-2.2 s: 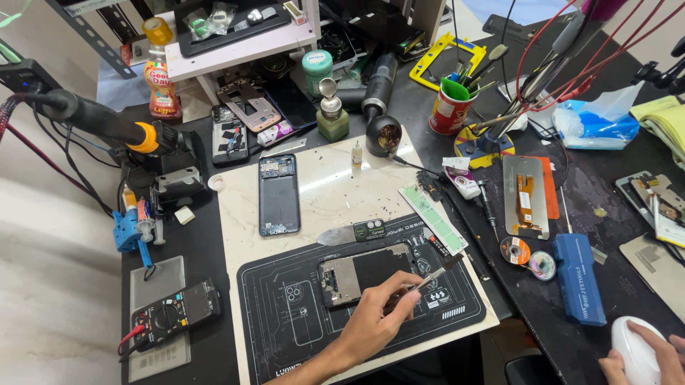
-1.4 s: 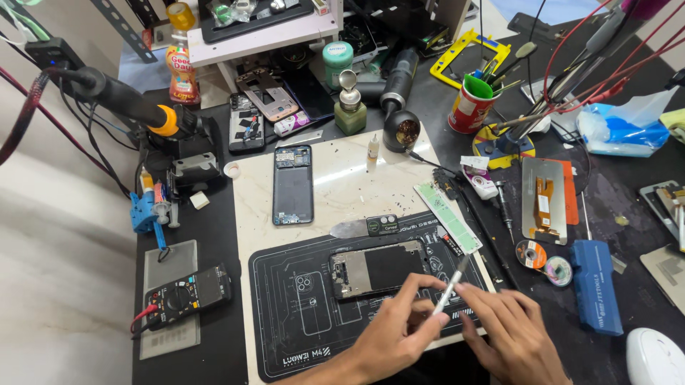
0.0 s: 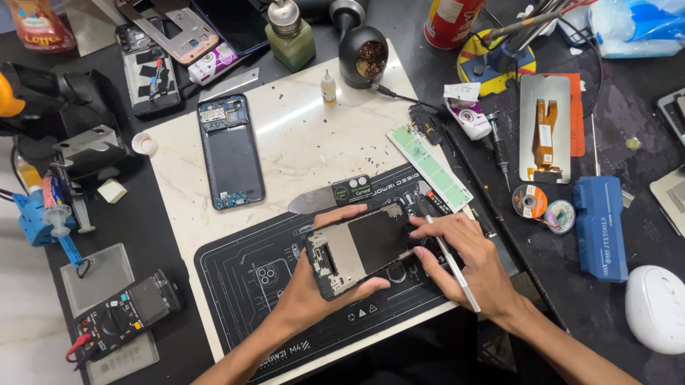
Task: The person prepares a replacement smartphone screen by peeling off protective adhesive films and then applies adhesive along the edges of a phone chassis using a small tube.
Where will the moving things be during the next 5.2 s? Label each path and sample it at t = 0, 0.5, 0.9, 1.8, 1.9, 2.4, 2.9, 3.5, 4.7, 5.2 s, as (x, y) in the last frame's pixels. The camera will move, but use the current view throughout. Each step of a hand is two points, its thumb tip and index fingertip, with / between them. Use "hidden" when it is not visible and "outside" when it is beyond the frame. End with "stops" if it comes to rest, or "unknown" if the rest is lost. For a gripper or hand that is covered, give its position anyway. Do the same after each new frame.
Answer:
silver craft knife: (452, 262) (441, 262) (436, 269) (452, 265) (453, 264) (446, 265) (448, 264) (444, 259) (440, 250) (442, 250)
black and silver phone midframe: (361, 249) (364, 235) (370, 236) stops
left hand: (387, 287)/(364, 215) (368, 289)/(323, 196) (373, 284)/(370, 215) (389, 272)/(389, 210) (389, 277)/(389, 213) (391, 271)/(390, 209) stops

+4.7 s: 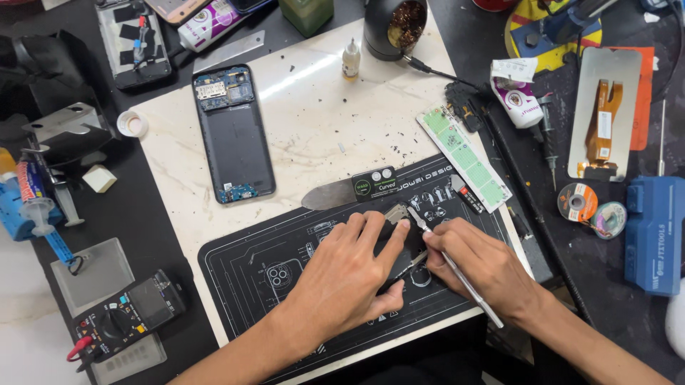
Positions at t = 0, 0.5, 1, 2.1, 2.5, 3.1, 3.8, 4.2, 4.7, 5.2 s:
left hand: (401, 291)/(398, 224) (399, 290)/(398, 224) (397, 288)/(396, 223) (398, 288)/(398, 223) (398, 290)/(397, 223) (398, 288)/(398, 223) (397, 284)/(398, 229) (399, 285)/(400, 237) stops

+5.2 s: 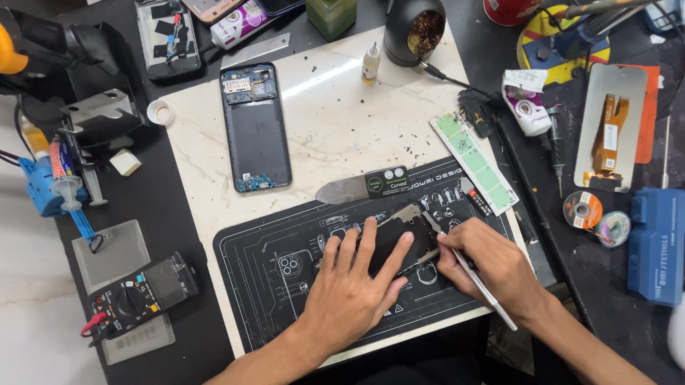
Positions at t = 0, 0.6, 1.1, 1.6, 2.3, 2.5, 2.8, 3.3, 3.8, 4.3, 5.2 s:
silver craft knife: (469, 271) (469, 288) (468, 284) (464, 279) (460, 270) (464, 274) (460, 271) (460, 271) (459, 267) (459, 263) (447, 225)
left hand: (402, 284)/(407, 235) (392, 292)/(395, 245) stops
right hand: (439, 253)/(443, 236) (445, 270)/(450, 255) (444, 266)/(447, 249) (441, 261)/(445, 244) (441, 258)/(442, 242) (441, 258)/(443, 241) (438, 255)/(441, 240) (439, 258)/(442, 240) (437, 255)/(439, 238) (439, 250)/(441, 235) (422, 212)/(436, 206)

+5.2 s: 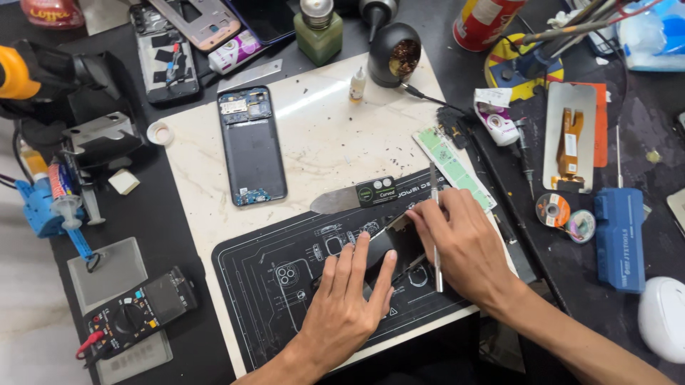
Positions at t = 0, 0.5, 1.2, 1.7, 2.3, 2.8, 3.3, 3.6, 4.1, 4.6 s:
silver craft knife: (436, 230) (439, 217) (481, 223) (455, 286) (456, 279) (463, 255) (460, 258) stops
right hand: (412, 219)/(424, 213) (415, 207)/(424, 200) (451, 194)/(446, 184) (433, 271)/(440, 258) (432, 264)/(439, 253) (437, 250)/(439, 238) stops

